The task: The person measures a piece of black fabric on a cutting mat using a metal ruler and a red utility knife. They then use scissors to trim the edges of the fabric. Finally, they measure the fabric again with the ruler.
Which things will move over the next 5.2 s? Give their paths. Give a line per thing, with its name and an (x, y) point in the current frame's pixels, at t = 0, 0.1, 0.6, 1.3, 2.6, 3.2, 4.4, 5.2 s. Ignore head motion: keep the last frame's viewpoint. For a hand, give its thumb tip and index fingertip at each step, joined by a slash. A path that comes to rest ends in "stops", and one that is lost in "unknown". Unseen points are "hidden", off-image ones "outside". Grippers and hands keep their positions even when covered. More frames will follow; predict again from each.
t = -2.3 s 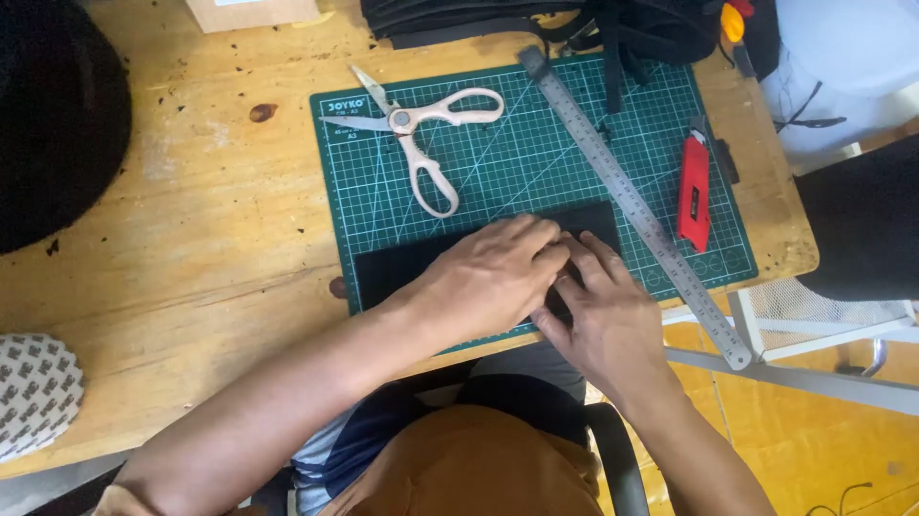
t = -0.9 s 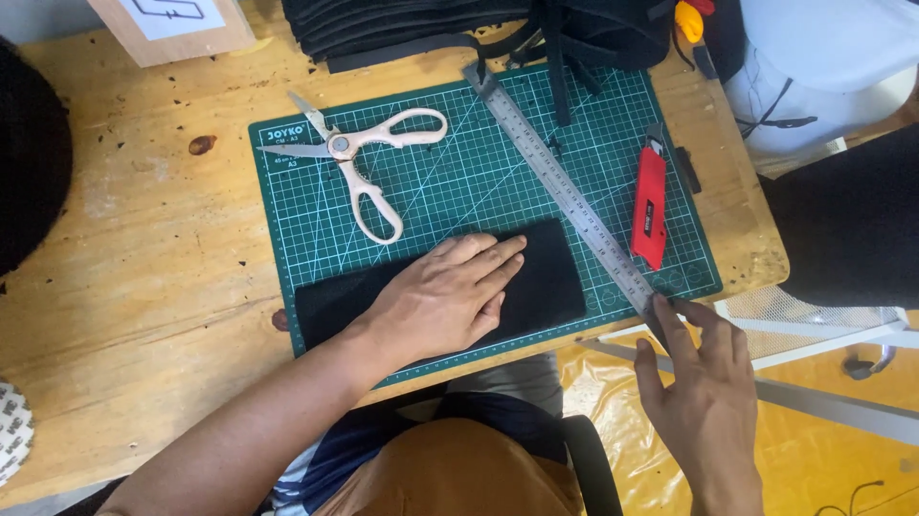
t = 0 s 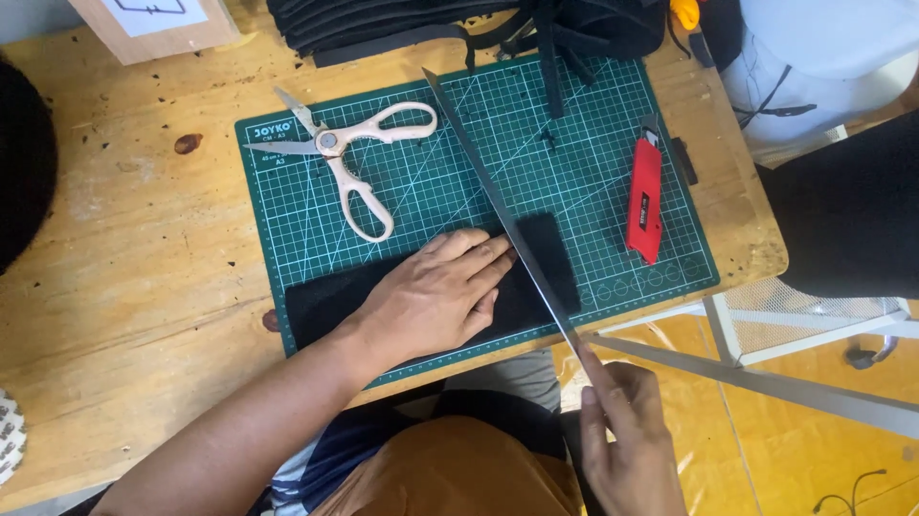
right hand: (584, 401)/(582, 350) (569, 404)/(574, 351) (559, 402)/(568, 350) (535, 415)/(547, 357) (531, 418)/(548, 353) (531, 418)/(546, 352) (533, 395)/(554, 344) (536, 381)/(544, 334)

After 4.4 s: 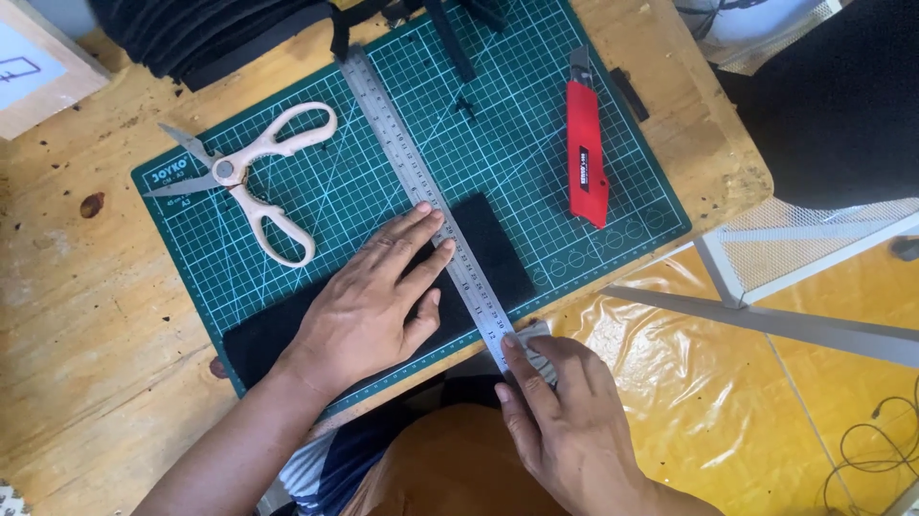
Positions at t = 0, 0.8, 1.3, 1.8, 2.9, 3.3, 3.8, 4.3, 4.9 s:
red utility knife: (584, 145) (584, 145) (584, 145) (584, 145) (584, 145) (584, 142) (597, 155) (496, 271) (553, 221)
left hand: (439, 291)/(453, 246) (439, 292)/(453, 245) (439, 292)/(454, 243) (457, 299)/(451, 243) (496, 322)/(452, 243) (494, 326)/(454, 244) stops
right hand: (499, 393)/(507, 338) (494, 380)/(490, 331) (496, 381)/(492, 333) (494, 381)/(492, 332) (532, 317)/(541, 274) (545, 191)/(601, 133) (598, 194)/(608, 136) (503, 327)/(501, 259) (535, 258)/(556, 194)

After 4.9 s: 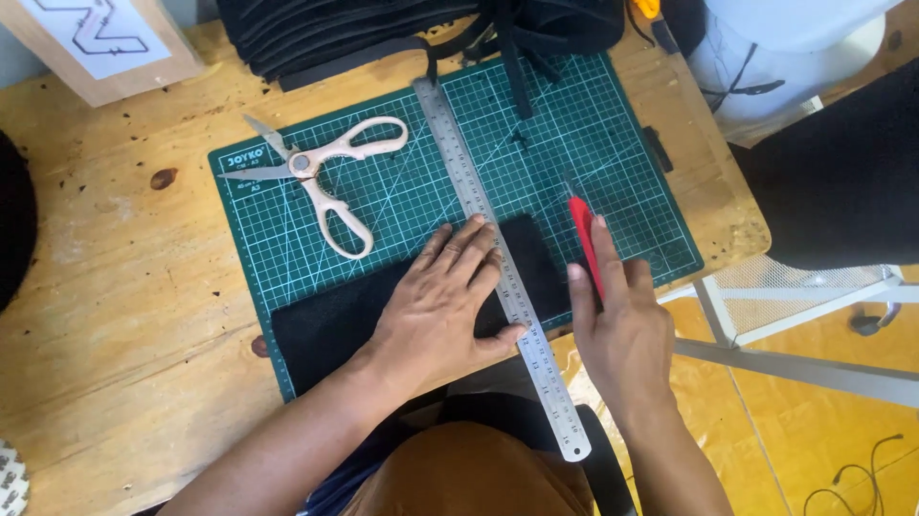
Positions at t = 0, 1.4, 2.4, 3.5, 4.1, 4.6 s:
red utility knife: (589, 247) (584, 245) (533, 285) (529, 284) (529, 285) (535, 297)
right hand: (572, 277)/(597, 223) (549, 275)/(610, 214) (528, 326)/(536, 270) (521, 327)/(529, 270) (522, 333)/(530, 275) (526, 343)/(534, 286)

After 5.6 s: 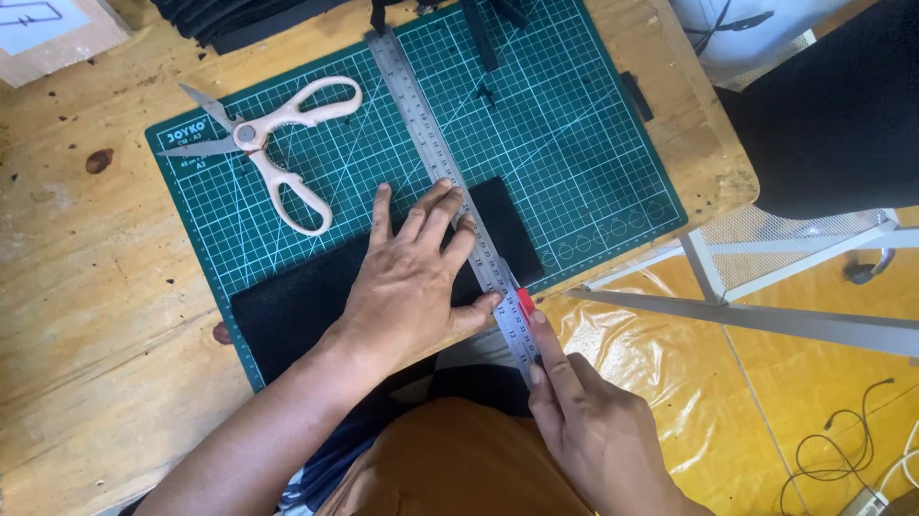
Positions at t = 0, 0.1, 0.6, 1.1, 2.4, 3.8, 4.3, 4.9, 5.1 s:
black fabric piece: (386, 278) (386, 278) (386, 278) (386, 278) (386, 278) (386, 278) (386, 278) (390, 312) (377, 301)
metal ruler: (471, 226) (472, 226) (472, 227) (470, 228) (467, 232) (445, 238) (453, 231) (479, 163) (472, 153)
red utility knife: (540, 325) (543, 332) (552, 354) (604, 358) (586, 175) stops
left hand: (503, 302)/(469, 232) (503, 301)/(469, 233) (504, 301)/(470, 226) (504, 303)/(468, 233) (472, 313)/(430, 182) (466, 263)/(427, 189) (466, 254)/(419, 183) (432, 232)/(418, 221) (396, 232)/(391, 215)
right hand: (536, 375)/(540, 318) (539, 383)/(544, 324) (551, 405)/(554, 350) (609, 415)/(601, 352) (496, 235)/(498, 222) (446, 408)/(495, 315) (501, 378)/(520, 308) (558, 288)/(589, 238) (558, 275)/(582, 238)

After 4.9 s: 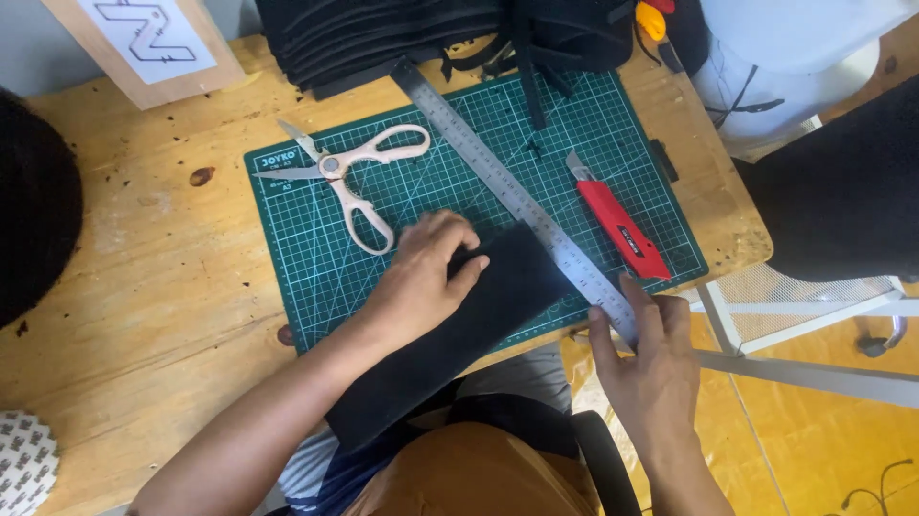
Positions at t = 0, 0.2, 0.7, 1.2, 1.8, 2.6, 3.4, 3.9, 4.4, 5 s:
black fabric piece: (438, 333) (432, 319) (391, 340) (306, 320) (244, 311) (258, 317) (240, 335) (251, 331) (265, 326) (212, 363)
left hand: (485, 263)/(473, 252) (462, 258)/(455, 244) (426, 282)/(442, 252) (310, 273)/(270, 207) (238, 272)/(230, 245) (260, 276)/(249, 262) (240, 278)/(250, 273) (262, 265)/(277, 259) (277, 249)/(280, 241) (234, 291)/(252, 291)
right hand: (592, 323)/(622, 280) (594, 311)/(618, 278) (463, 319)/(478, 248) (335, 275)/(329, 232) (292, 254)/(277, 237) (298, 263)/(283, 250) (303, 267)/(279, 266) (302, 260)/(294, 255) (319, 247)/(325, 245) (364, 234)/(366, 169)

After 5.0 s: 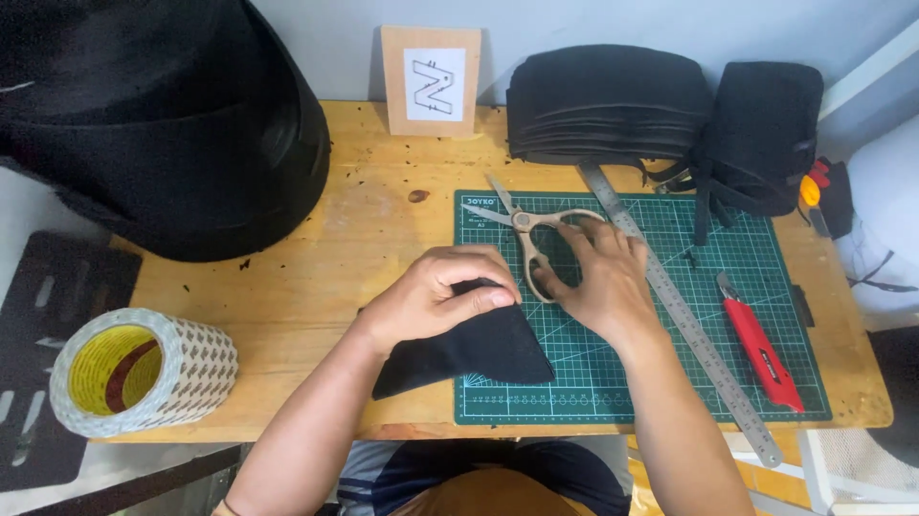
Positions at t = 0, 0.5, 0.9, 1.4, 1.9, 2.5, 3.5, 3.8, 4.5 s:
black fabric piece: (457, 341) (433, 336) (425, 339) (427, 332) (418, 333) (429, 344) (435, 348) (433, 351) (437, 374)
beige-handled scissors: (527, 224) (520, 237) (579, 262) (581, 466) (576, 466) (525, 427) (528, 420) (517, 419) (555, 427)
left hand: (514, 293)/(521, 298) (454, 275)/(475, 302) (435, 283)/(464, 297) (437, 278)/(468, 290) (441, 275)/(466, 291) (465, 288)/(472, 302) (460, 274)/(472, 297) (470, 288)/(478, 304) (495, 361)/(499, 327)
right hand: (542, 280)/(560, 230) (548, 276)/(552, 240) (593, 349)/(587, 282) (604, 495)/(580, 478) (601, 494)/(567, 468) outside/(525, 435) (567, 491)/(517, 434) (564, 486)/(501, 427) (612, 497)/(541, 439)

